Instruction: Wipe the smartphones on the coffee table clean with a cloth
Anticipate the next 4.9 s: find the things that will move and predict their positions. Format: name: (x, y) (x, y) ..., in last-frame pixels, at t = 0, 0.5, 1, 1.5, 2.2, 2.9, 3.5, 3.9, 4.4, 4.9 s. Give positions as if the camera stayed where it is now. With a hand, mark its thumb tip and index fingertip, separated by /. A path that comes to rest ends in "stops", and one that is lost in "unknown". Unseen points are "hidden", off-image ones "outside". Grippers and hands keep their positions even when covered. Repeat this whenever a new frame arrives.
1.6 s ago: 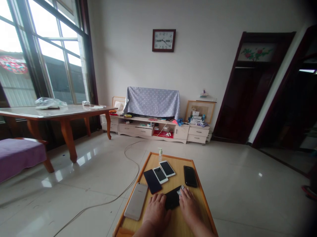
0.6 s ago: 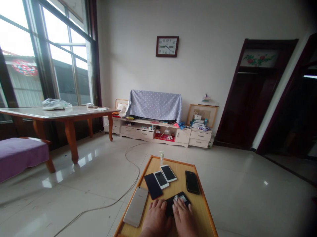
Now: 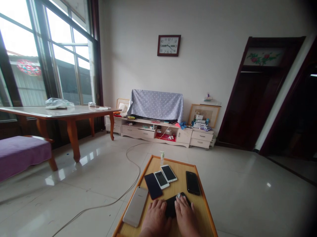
black smartphone with white sticker: (176, 204) (176, 203) (177, 204) (177, 204) (176, 204) (176, 203) (178, 203) (181, 203) stops
small white cleaning cloth: (179, 196) (176, 196) (165, 196) (170, 200) (181, 198) (181, 205) (189, 203) (188, 205) (189, 208) (186, 210)
left hand: (171, 220)/(169, 205) (171, 219)/(170, 205) (172, 219)/(170, 200) (172, 218)/(171, 206) (172, 221)/(169, 207) (171, 218)/(169, 204) (172, 217)/(170, 203) (173, 215)/(171, 202) (176, 215)/(173, 202) (175, 215)/(173, 202)
right hand: (175, 204)/(175, 199) (172, 204)/(170, 198) (165, 199)/(162, 197) (168, 207)/(166, 200) (177, 208)/(177, 201) (176, 214)/(179, 205) (181, 212)/(187, 204) (181, 214)/(185, 204) stops

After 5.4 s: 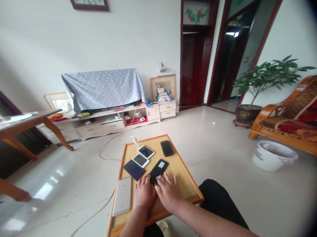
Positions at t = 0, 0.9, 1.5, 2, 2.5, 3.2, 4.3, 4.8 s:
small white cleaning cloth: (159, 178) (158, 169) (151, 176) (149, 171) (149, 170) (157, 168) (153, 167) (152, 164)
right hand: (158, 184)/(156, 177) (155, 177)/(155, 171) (150, 181)/(149, 175) (148, 173)/(147, 171) (148, 173)/(147, 169) (156, 176)/(155, 170) (152, 173)/(149, 170) (152, 168)/(150, 165)

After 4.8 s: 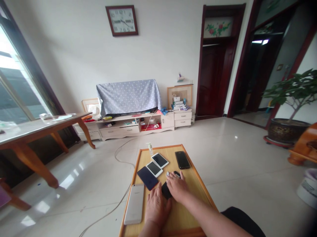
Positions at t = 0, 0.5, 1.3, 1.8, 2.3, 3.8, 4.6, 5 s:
small white cleaning cloth: (168, 174) (169, 182) (178, 178) (170, 188) (167, 191) (167, 189) (168, 179) (165, 188)
right hand: (168, 179)/(165, 175) (169, 191)/(167, 183) (173, 187)/(174, 180) (169, 195)/(166, 188) (165, 198)/(162, 192) (167, 197)/(164, 191) (167, 188)/(165, 182) (166, 199)/(161, 191)

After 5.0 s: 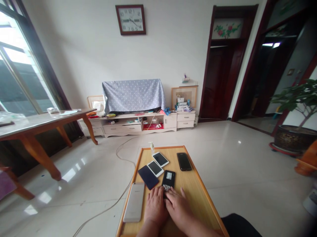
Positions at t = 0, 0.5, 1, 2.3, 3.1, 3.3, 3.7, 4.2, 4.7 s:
black smartphone with white sticker: (168, 184) (167, 185) (168, 186) (167, 188) (165, 190) (163, 192) (164, 190) stops
small white cleaning cloth: (166, 188) (172, 181) (169, 184) (170, 177) (158, 189) (169, 179) (160, 186) (160, 188) (160, 190)
left hand: (165, 201)/(164, 188) (170, 201)/(164, 187) (167, 202)/(164, 188) (164, 202)/(162, 188) (162, 203)/(157, 188) stops
right hand: (167, 200)/(162, 192) (175, 185)/(171, 185) (171, 186)/(168, 184) (166, 187)/(164, 183) (157, 193)/(155, 189) (163, 184)/(162, 182) (160, 189)/(158, 186) (161, 192)/(160, 188) (162, 197)/(160, 190)

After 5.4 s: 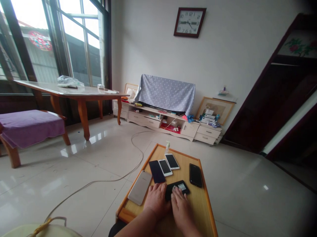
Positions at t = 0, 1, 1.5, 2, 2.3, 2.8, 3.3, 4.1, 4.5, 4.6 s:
small white cleaning cloth: (175, 189) (174, 195) (173, 194) (172, 191) (181, 186) (179, 185) (175, 184) (179, 179) (176, 190) (181, 188)
right hand: (173, 196)/(172, 190) (171, 203)/(171, 196) (170, 200)/(170, 194) (170, 197)/(168, 192) (177, 190)/(175, 186) (175, 189)/(174, 186) (172, 190)/(170, 185) (178, 183)/(175, 180) (173, 201)/(171, 192) (177, 198)/(175, 191)

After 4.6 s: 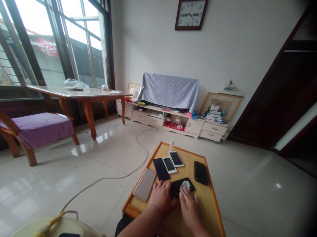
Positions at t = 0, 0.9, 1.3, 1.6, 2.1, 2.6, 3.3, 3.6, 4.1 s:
small white cleaning cloth: (185, 186) (178, 187) (188, 182) (181, 182) (176, 182) (175, 180) (177, 176) (189, 176) (191, 186)
right hand: (181, 196)/(179, 189) (175, 195)/(173, 189) (183, 188)/(182, 184) (178, 189)/(176, 184) (174, 190)/(171, 184) (173, 189)/(170, 182) (175, 183)/(172, 179) (185, 182)/(184, 177) (185, 195)/(185, 188)

